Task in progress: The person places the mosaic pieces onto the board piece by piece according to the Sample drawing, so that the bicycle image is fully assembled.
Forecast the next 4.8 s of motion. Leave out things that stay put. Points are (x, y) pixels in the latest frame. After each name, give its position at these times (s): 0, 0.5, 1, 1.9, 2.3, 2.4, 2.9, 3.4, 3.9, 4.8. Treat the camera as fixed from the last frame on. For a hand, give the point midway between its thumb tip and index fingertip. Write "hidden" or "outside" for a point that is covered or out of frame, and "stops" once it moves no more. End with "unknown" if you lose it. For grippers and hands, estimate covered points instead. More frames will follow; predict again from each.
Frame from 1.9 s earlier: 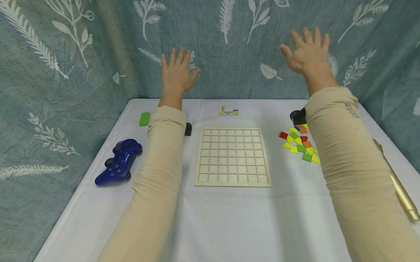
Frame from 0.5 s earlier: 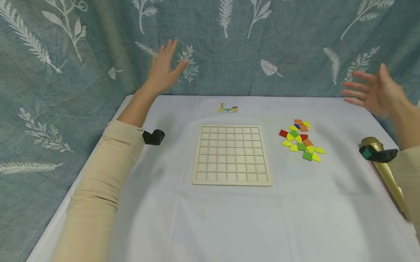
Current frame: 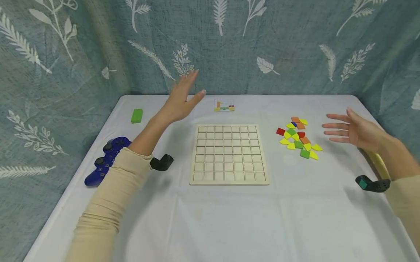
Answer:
yellow mosaic piece: (313, 156) (313, 156) (313, 156) (313, 155) (315, 155) (315, 154) (308, 145) (293, 141) (272, 137) (237, 138)
left hand: (193, 83) (198, 119) (199, 139) (197, 144) (199, 144) unknown
right hand: (323, 114) (309, 132) (304, 140) (299, 148) (298, 149) (298, 149) (294, 144) (280, 140) (261, 137) (229, 137)

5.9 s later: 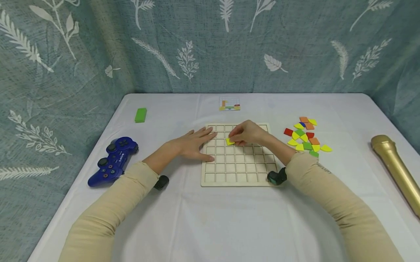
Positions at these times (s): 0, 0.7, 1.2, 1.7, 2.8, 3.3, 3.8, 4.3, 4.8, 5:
right hand: (221, 139) (221, 137) (224, 134) (251, 125) (304, 125) (302, 134) (300, 136) stops

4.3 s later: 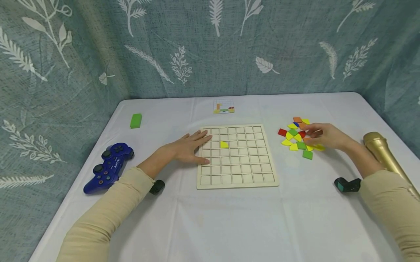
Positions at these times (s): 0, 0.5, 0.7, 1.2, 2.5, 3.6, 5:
orange square mosaic piece: (308, 141) (308, 141) (308, 140) (309, 138) (308, 132) (265, 138) (225, 144)
right hand: (292, 136) (291, 135) (292, 135) (295, 135) (294, 130) (256, 135) (216, 140)

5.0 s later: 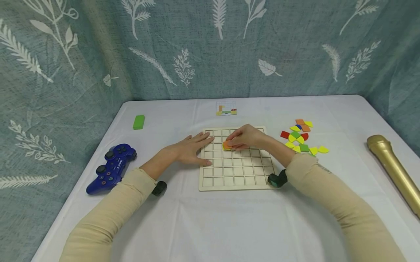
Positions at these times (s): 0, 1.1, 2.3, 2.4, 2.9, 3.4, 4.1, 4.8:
orange square mosaic piece: (227, 146) (220, 146) stops
right hand: (219, 141) (213, 139) (224, 133) (229, 132) (257, 123) (286, 116) (301, 116) (293, 123)

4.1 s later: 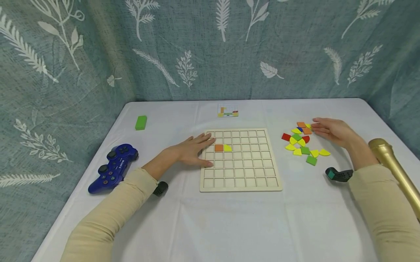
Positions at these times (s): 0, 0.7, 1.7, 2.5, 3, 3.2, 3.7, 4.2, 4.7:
orange square mosaic piece: (307, 131) (307, 131) (306, 130) (303, 127) (289, 132) (283, 134) (262, 140) (246, 146) (231, 150)
right hand: (302, 118) (295, 125) (293, 128) (288, 124) (279, 129) (273, 132) (255, 137) (239, 143) (226, 146)

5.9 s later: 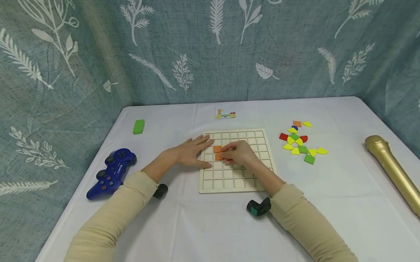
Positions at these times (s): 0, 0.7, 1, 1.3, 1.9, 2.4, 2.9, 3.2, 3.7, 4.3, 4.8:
orange square mosaic piece: (297, 124) (297, 124) (297, 124) (297, 124) (297, 124) (297, 124) (297, 124) (297, 124) (297, 124) (288, 124) (287, 124)
right hand: (211, 152) (212, 149) (216, 146) (229, 141) (256, 134) (279, 124) (292, 119) (296, 120) (292, 117) (278, 119) (275, 121)

